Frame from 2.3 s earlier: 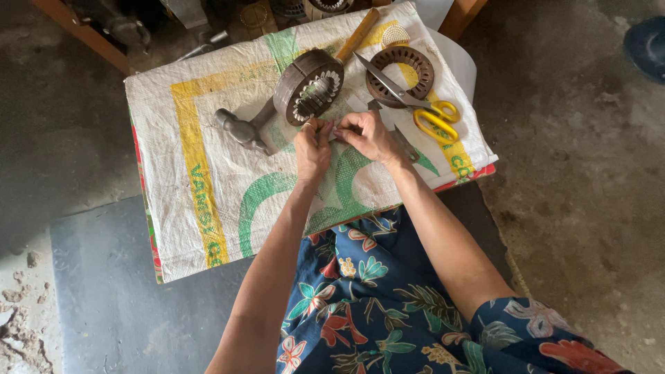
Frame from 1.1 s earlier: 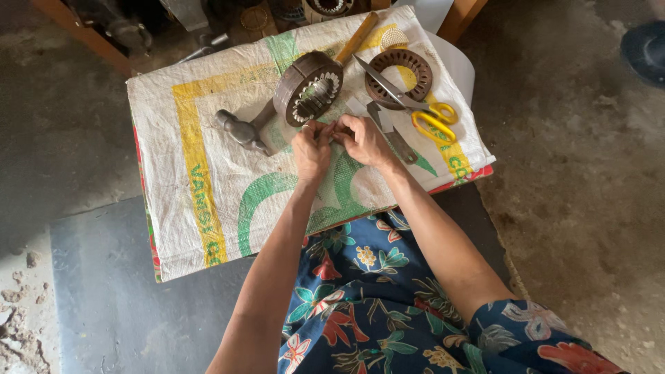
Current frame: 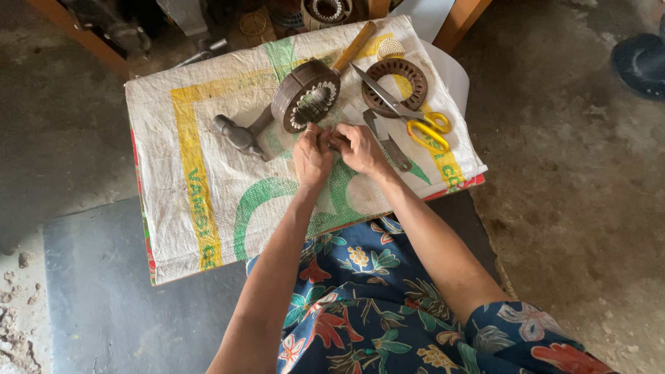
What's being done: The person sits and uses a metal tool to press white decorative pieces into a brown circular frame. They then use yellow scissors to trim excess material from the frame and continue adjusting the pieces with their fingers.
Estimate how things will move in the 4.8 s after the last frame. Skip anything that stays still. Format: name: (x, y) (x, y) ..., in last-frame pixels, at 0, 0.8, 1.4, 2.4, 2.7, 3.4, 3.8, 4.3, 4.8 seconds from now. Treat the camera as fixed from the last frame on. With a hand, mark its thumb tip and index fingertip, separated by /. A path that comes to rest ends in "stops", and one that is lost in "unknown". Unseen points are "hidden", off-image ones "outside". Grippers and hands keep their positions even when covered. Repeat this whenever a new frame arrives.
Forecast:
flat steel ruler: (387, 140) (373, 132) (375, 96) (362, 108) (358, 108) (354, 110) (354, 109) (356, 108) (358, 106)
left hand: (326, 130)/(322, 137) (336, 132)/(331, 134) (342, 162)/(335, 147) (335, 168)/(333, 147) (335, 172)/(341, 142) (341, 174)/(342, 152) stops
right hand: (333, 139)/(336, 139) (379, 148)/(389, 132) (370, 121)/(379, 123) (346, 128)/(356, 114) (341, 134)/(352, 113) (342, 137)/(352, 116) (348, 132)/(352, 112) (346, 129)/(352, 110) (343, 127)/(355, 111)

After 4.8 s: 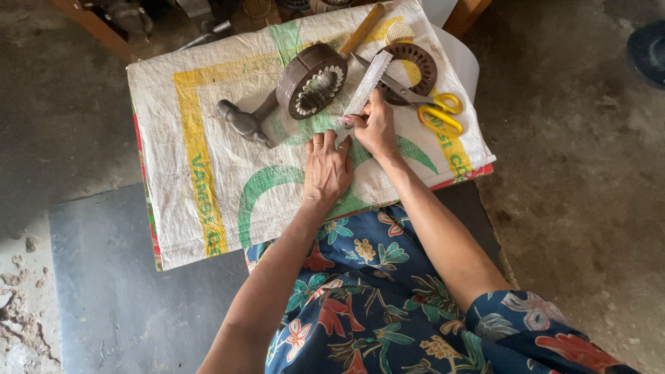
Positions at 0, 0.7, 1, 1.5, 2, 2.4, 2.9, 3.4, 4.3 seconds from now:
flat steel ruler: (367, 89) (368, 87) (364, 88) (359, 99) (351, 111) (349, 107) (351, 106) (369, 84) (355, 97)
left hand: (346, 159)/(347, 137) (346, 151)/(341, 136) (338, 145)/(333, 127) (338, 149)/(324, 101) (329, 149)/(323, 102) (330, 153)/(321, 101) (333, 150)/(321, 100) (332, 145)/(324, 102) (334, 143)/(330, 125)
right hand: (350, 111)/(362, 95) (349, 113)/(361, 95) (347, 116)/(361, 90) (350, 122)/(359, 111) (356, 125)/(353, 114) (353, 125)/(351, 117) (355, 130)/(352, 117) (355, 116)/(363, 90) (358, 110)/(365, 84)

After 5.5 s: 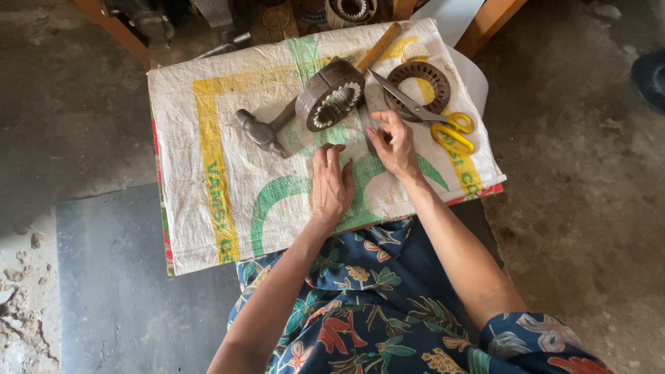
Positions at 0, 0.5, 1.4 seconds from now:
left hand: (347, 165)/(340, 146) (226, 266)/(205, 264) (317, 129)/(285, 104)

